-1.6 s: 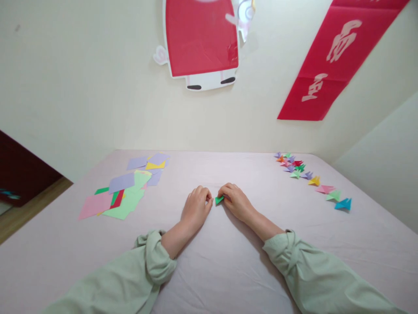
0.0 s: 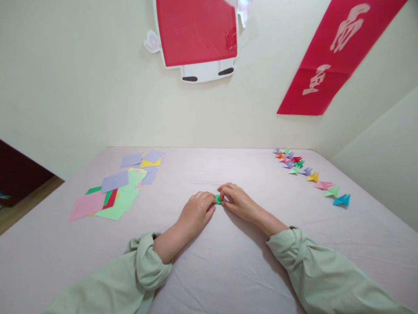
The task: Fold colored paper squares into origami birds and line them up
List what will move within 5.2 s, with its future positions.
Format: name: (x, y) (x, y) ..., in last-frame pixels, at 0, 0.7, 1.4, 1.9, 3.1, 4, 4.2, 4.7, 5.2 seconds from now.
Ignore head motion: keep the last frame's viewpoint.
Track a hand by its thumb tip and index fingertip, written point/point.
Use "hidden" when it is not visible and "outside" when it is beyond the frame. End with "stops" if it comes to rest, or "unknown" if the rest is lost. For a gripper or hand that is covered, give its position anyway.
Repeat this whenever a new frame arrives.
green folded origami paper: (218, 200) (217, 197) (216, 198) (216, 198) (218, 197) (211, 192) stops
left hand: (214, 208)/(218, 204) (212, 212)/(218, 207) (211, 214)/(218, 208) (212, 219)/(217, 205) (213, 219)/(216, 204) (205, 198)/(212, 190) (203, 196)/(212, 187) (208, 195)/(212, 197) (209, 194)/(210, 197)
right hand: (225, 202)/(220, 202) (222, 197)/(222, 199) (222, 198)/(222, 199) (223, 198)/(222, 199) (230, 206)/(224, 203) (221, 199)/(214, 197) (221, 200)/(212, 196) stops

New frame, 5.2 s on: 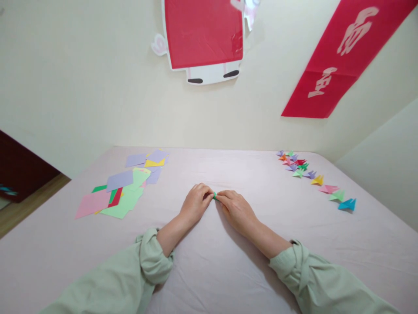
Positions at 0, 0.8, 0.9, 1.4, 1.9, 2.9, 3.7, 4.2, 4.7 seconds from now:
left hand: (213, 195)/(213, 198) (212, 193)/(213, 196) (212, 193)/(212, 196) (213, 194)/(212, 196) (211, 193)/(211, 195) (206, 205)/(218, 199) (205, 201)/(217, 195) stops

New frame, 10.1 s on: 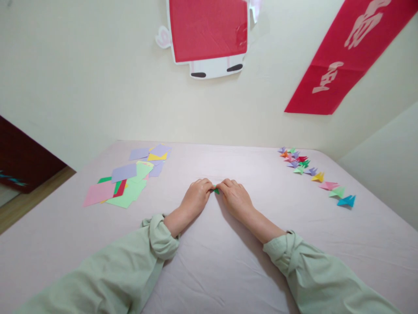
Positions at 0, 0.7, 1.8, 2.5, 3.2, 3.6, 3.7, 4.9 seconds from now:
left hand: (209, 190)/(216, 191) (210, 190)/(214, 182) (217, 190)/(218, 191) (215, 183)/(215, 189) (216, 185)/(213, 191) (217, 186)/(215, 190) (216, 184)/(214, 189) (215, 185)/(211, 186)

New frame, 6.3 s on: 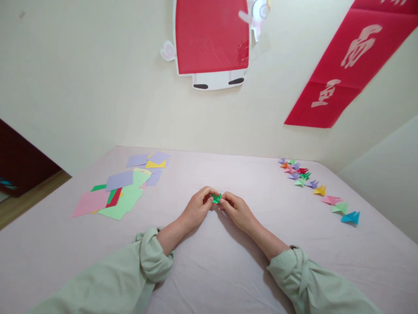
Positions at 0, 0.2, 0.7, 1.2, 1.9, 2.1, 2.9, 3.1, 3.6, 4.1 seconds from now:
left hand: (213, 199)/(219, 197) (213, 199)/(218, 197) (213, 199)/(218, 197) (213, 198)/(218, 196) (213, 199)/(218, 197) (213, 199)/(218, 197) (215, 201)/(218, 198) (216, 202)/(218, 199) (218, 207)/(219, 203) (218, 205)/(218, 200)

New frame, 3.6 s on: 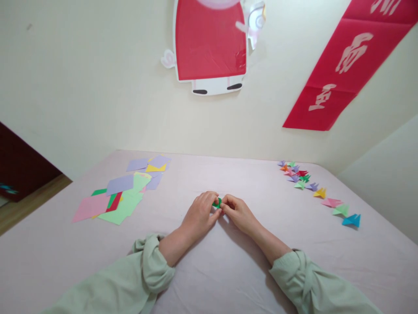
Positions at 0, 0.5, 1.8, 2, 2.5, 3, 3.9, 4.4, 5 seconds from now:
right hand: (221, 206)/(223, 210) (222, 206)/(223, 210) (224, 206)/(219, 201) (225, 207)/(218, 204) (225, 206)/(220, 207) (225, 206)/(220, 206) (225, 206)/(220, 206) (220, 206)/(218, 202) (225, 207)/(215, 200)

